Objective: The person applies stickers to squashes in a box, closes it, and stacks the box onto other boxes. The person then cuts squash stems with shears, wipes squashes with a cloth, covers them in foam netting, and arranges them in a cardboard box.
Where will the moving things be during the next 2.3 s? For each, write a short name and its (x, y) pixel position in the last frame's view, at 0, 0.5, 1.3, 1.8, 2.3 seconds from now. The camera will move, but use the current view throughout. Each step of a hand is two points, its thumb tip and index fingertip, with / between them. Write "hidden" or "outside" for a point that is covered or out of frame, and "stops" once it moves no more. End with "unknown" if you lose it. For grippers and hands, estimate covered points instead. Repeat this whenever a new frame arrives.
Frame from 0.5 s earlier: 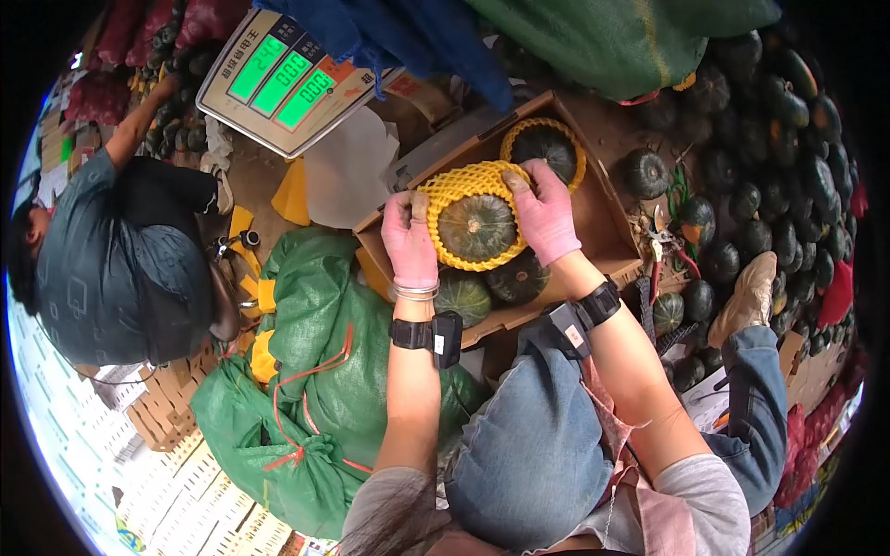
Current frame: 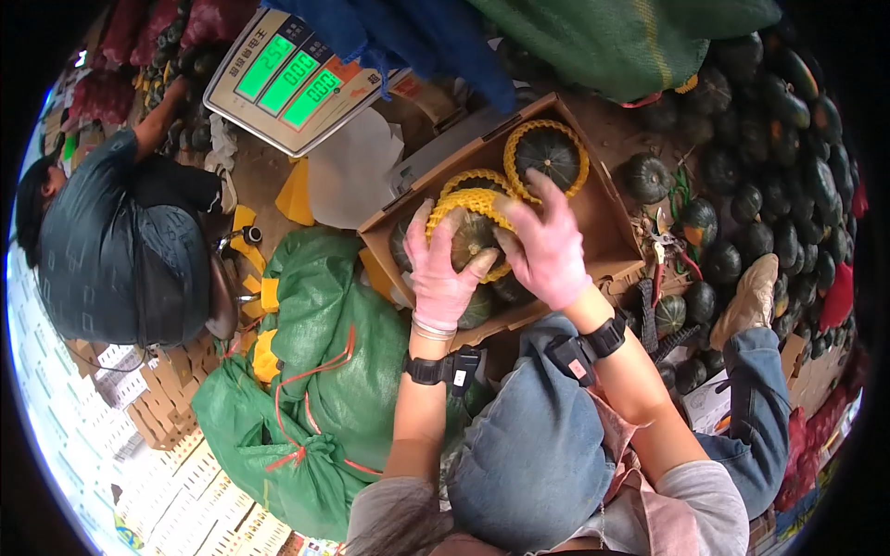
green squash: (470, 239) (477, 238) (470, 242) (552, 255) (573, 249)
yellow foam net sleeve: (470, 203) (477, 201) (461, 206) (535, 236) (556, 248)
left hand: (496, 254)/(455, 211) (500, 261)/(446, 202) (464, 226)/(425, 202) (515, 270)/(508, 234) (550, 290)/(529, 247)
right hand: (508, 227)/(506, 192) (520, 247)/(496, 210) (485, 253)/(504, 209) (516, 310)/(590, 199) (587, 283)/(563, 232)

